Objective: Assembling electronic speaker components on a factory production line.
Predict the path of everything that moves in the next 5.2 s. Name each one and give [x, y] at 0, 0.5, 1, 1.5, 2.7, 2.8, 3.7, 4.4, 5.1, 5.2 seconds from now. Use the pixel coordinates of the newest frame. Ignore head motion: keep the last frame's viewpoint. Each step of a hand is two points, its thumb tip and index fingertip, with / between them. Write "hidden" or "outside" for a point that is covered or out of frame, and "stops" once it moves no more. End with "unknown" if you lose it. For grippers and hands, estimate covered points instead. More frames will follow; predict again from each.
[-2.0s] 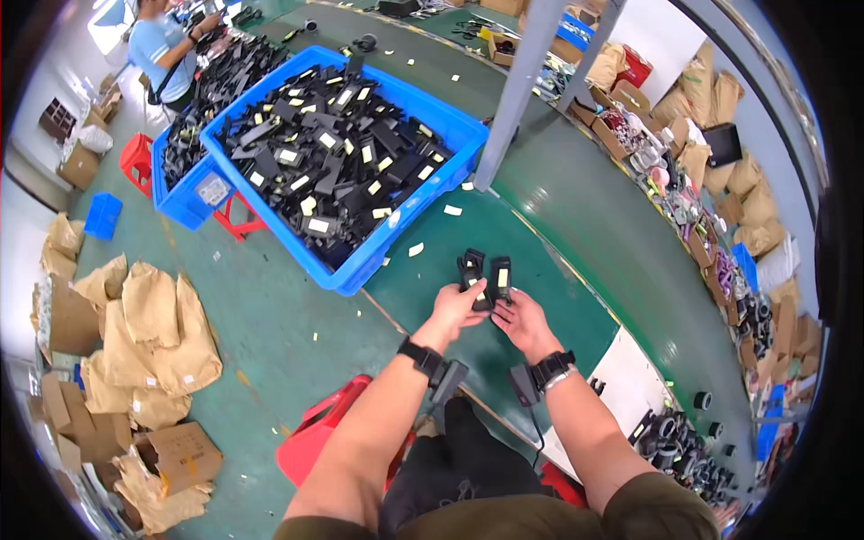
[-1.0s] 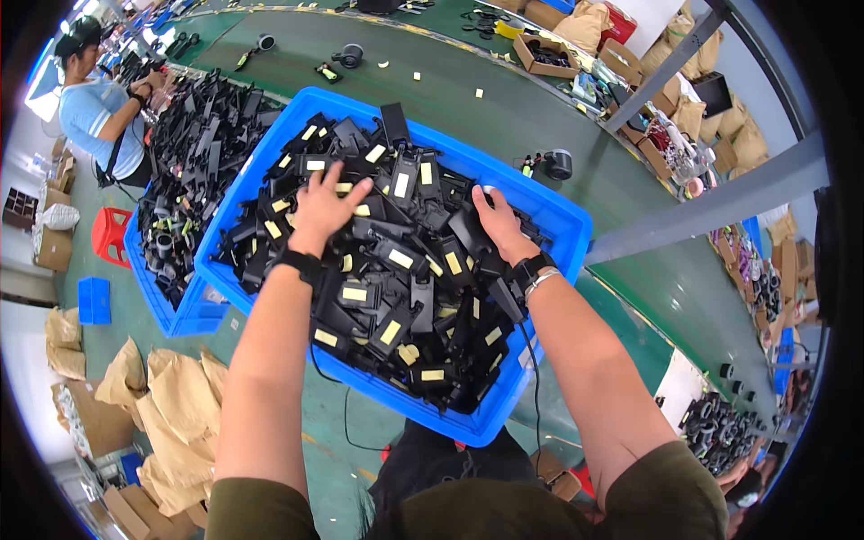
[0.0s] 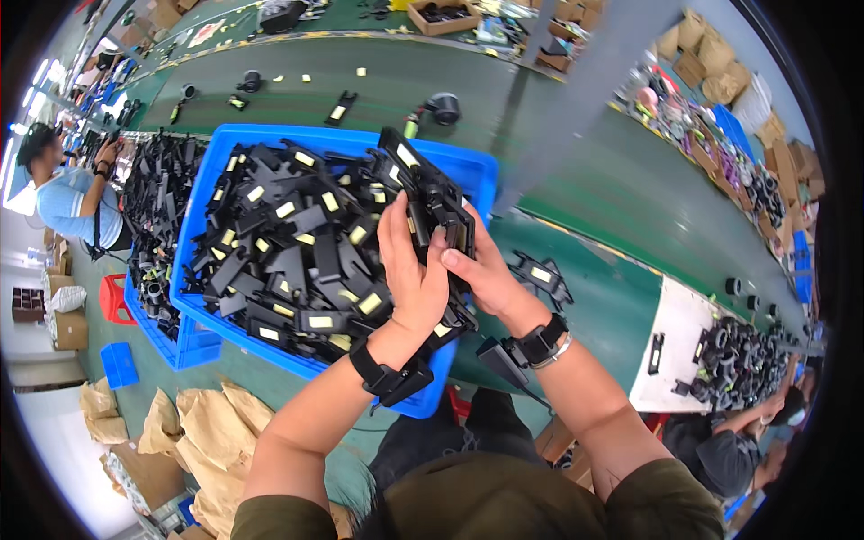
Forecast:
bunch of black plastic covers: [429, 202] [558, 288] [526, 307] [526, 307] [526, 307] [526, 307] hidden hidden hidden hidden
bunch of black plastic covers: hidden hidden hidden hidden hidden hidden [407, 310] [474, 271] [507, 298] [507, 298]
black plastic cover with yellow sticker: [342, 108] [342, 108] [342, 108] [313, 108] hidden hidden hidden hidden hidden hidden
left hand: [440, 234]/[401, 195] [566, 306]/[539, 276] [503, 200]/[487, 179] [307, 107]/[295, 103] [531, 279]/[516, 251] [410, 254]/[389, 230] [344, 273]/[358, 280] [458, 273]/[498, 247] [490, 279]/[469, 266] [499, 287]/[478, 269]
right hand: [441, 252]/[445, 196] [574, 322]/[562, 280] [570, 310]/[578, 296] [625, 370]/[633, 361] [568, 340]/[571, 327] [516, 322]/[518, 307] [358, 272]/[379, 245] [494, 293]/[500, 257] [543, 238]/[534, 221] [547, 215]/[538, 198]

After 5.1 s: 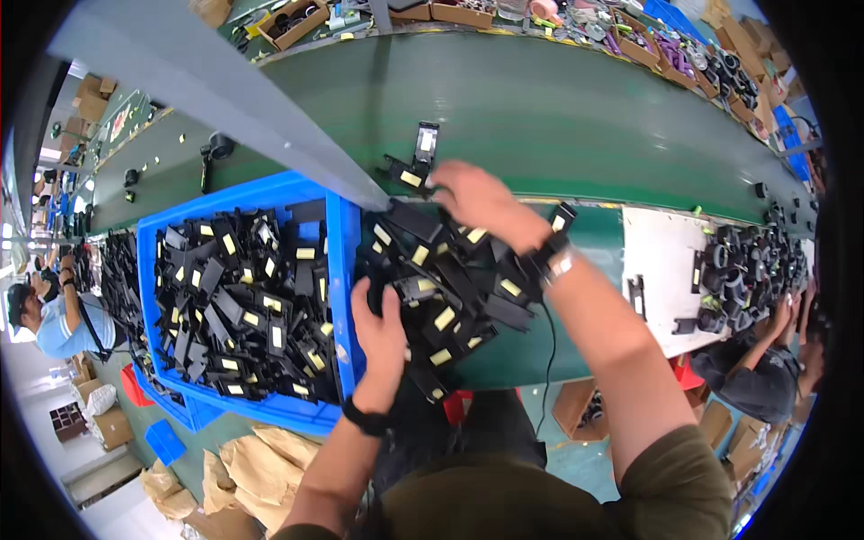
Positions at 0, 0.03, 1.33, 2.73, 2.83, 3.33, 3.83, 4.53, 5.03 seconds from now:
black plastic cover with white patch: [427, 143] [427, 143] [428, 188] hidden hidden hidden hidden hidden hidden
black plastic cover with yellow sticker: [408, 177] [408, 177] [441, 199] hidden hidden hidden hidden hidden hidden
black plastic cover with yellow sticker: hidden hidden hidden hidden hidden [417, 324] [421, 300] [490, 462] [538, 334]
red plastic stool: hidden hidden hidden [461, 468] [461, 468] [457, 459] [455, 431] [454, 465] [483, 445]
left hand: [385, 288]/[367, 278] [395, 295]/[372, 281] [435, 408]/[431, 397] [500, 434]/[489, 425] [483, 445]/[473, 439] [469, 451]/[451, 457] [472, 462]/[457, 467] [471, 448]/[455, 452] [522, 446]/[509, 426]
right hand: [435, 223]/[422, 206] [439, 192]/[425, 177] [428, 215]/[422, 179] [544, 304]/[544, 283] [530, 380]/[527, 368] [481, 356]/[486, 353] [433, 294]/[427, 279] [514, 449]/[500, 440] [581, 329]/[569, 319]

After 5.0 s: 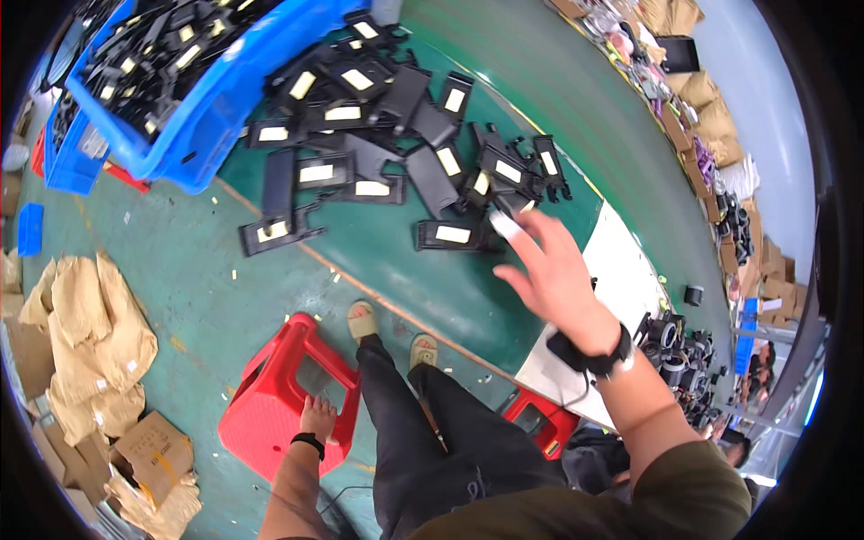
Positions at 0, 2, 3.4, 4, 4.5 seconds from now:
red plastic stool: [290, 402] [398, 375] hidden hidden hidden
black plastic cover with adhesive pad: hidden [543, 381] [573, 352] [569, 357] [587, 326]
black plastic cover with yellow sticker: [607, 386] [607, 386] [607, 386] [598, 370] [613, 363]
left hand: [334, 438]/[331, 407] [289, 517]/[268, 501] [331, 351]/[330, 337] [554, 346]/[583, 346] [585, 305]/[587, 325]
right hand: [512, 277]/[512, 239] [523, 404]/[514, 383] [556, 410]/[562, 401] [593, 380]/[606, 372] [613, 362]/[622, 359]

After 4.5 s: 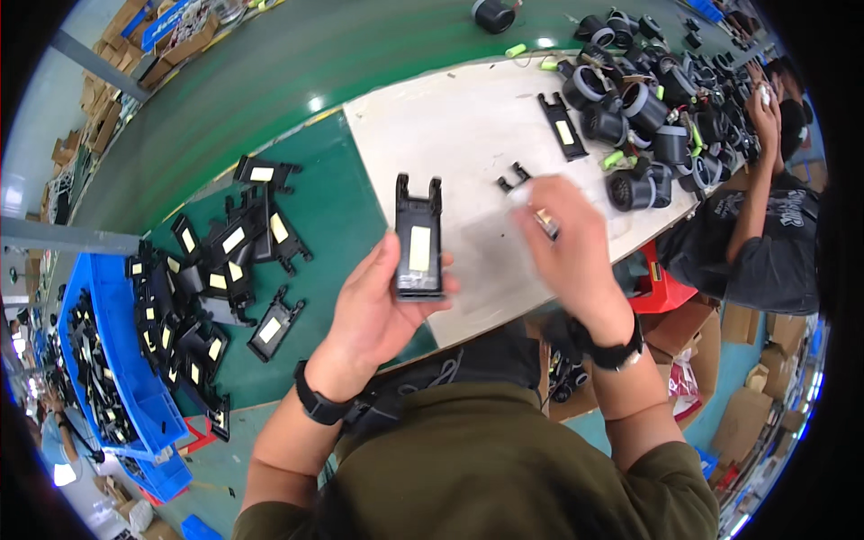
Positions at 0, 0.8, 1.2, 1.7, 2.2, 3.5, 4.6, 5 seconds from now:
black plastic cover with adhesive pad: [419, 243] [364, 238] [365, 244] [319, 229] [353, 237] [330, 284] [313, 306] [356, 289]
yellow sticker backing paper: [420, 248] [439, 97] [279, 27] [279, 27] [279, 27] hidden hidden hidden
round black speaker head with grey rim: [493, 15] [493, 15] [461, 14] [372, 141] [314, 211] [314, 211] [314, 211] [348, 217]
green battery with wired circuit board: [516, 50] [516, 50] [516, 50] [397, 78] [424, 207] [351, 288] [318, 320] [366, 301]
left hand: [382, 236]/[425, 236] [336, 238]/[368, 221] [347, 244]/[371, 236] [292, 236]/[329, 223] [334, 249]/[356, 226] [327, 295]/[332, 260] [317, 311]/[328, 294] [368, 306]/[361, 282]
right hand: [515, 222]/[516, 210] [449, 90]/[450, 81] [462, 21]/outside [376, 185]/[393, 132] [434, 187]/[424, 159] [367, 306]/[375, 291] [375, 279]/[360, 272] [388, 264]/[391, 253]

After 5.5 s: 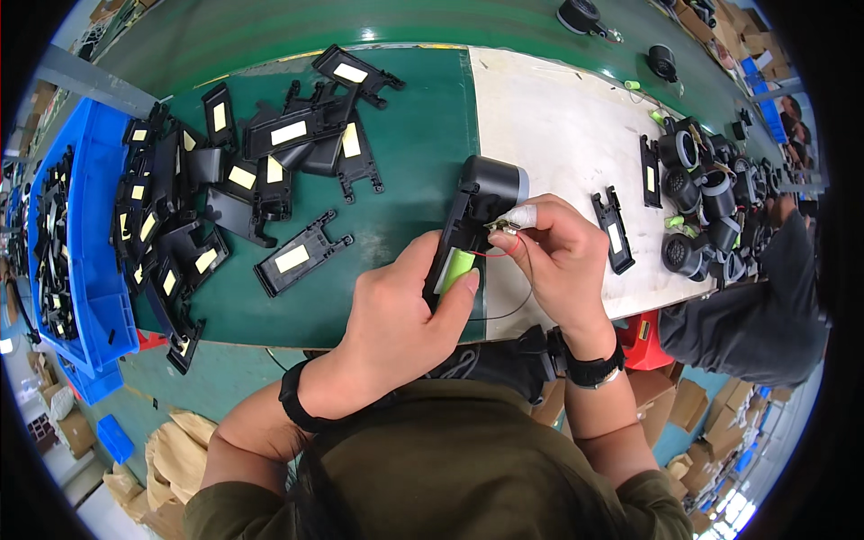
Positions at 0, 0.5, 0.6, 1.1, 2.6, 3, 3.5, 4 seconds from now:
black plastic cover with adhesive pad: [454, 247] [466, 250] [458, 247] [451, 248] [451, 263] [459, 259] [449, 263] [459, 279]
green battery with wired circuit board: [458, 270] [460, 280] [455, 275] [453, 274] [453, 294] [454, 291] [451, 298] [456, 309]
left hand: [457, 280]/[451, 254] [467, 282]/[461, 251] [465, 283]/[460, 252] [462, 284]/[459, 252] [454, 299]/[460, 228] [444, 287]/[457, 209] [455, 305]/[461, 228] [463, 319]/[462, 246]
right hand: [490, 234]/[515, 232] [495, 242]/[506, 237] [493, 241]/[501, 236] [485, 244]/[499, 237] [480, 266]/[487, 251] [485, 279]/[481, 247] [494, 269]/[507, 253] [502, 291]/[500, 270]

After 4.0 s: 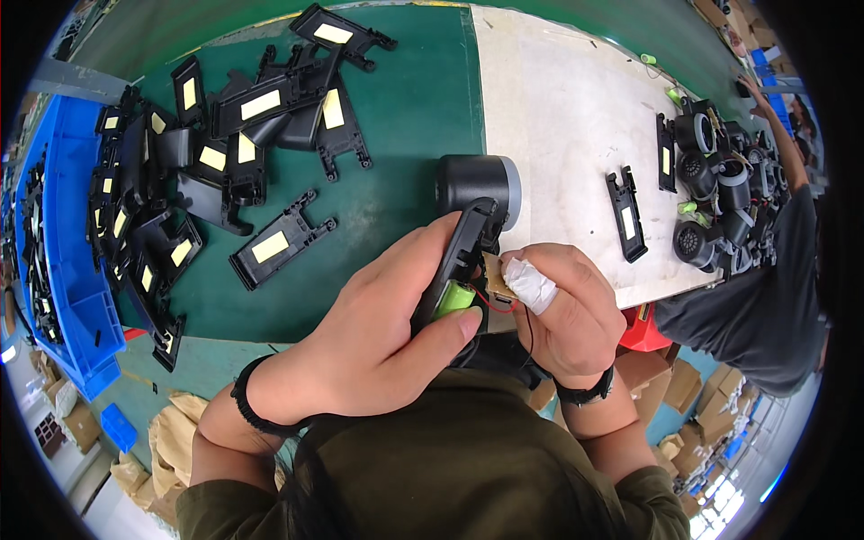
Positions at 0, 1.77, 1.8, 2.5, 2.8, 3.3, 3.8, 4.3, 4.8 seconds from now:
black plastic cover with adhesive pad: [459, 263] [399, 283] [391, 283] [375, 286] [377, 285] outside outside stops
round black speaker head with grey rim: [478, 190] [478, 190] [475, 208] [523, 210] [575, 193] outside outside outside outside
green battery with wired circuit board: [455, 300] [399, 305] [391, 305] [373, 307] [375, 317] outside outside stops
round black speaker head with grille: hidden hidden hidden outside outside outside outside outside [540, 94]
left hand: [465, 324]/[465, 234] [399, 267]/[423, 227] [391, 253]/[418, 231] [357, 228]/[395, 235] [351, 194]/[402, 218] outside outside outside [427, 38]/outside
right hand: [510, 287]/[510, 265] [510, 249]/[513, 169] [493, 254]/[489, 172] [516, 266]/[565, 172] [559, 265]/[610, 146] [614, 7]/outside outside outside [583, 128]/[588, 116]

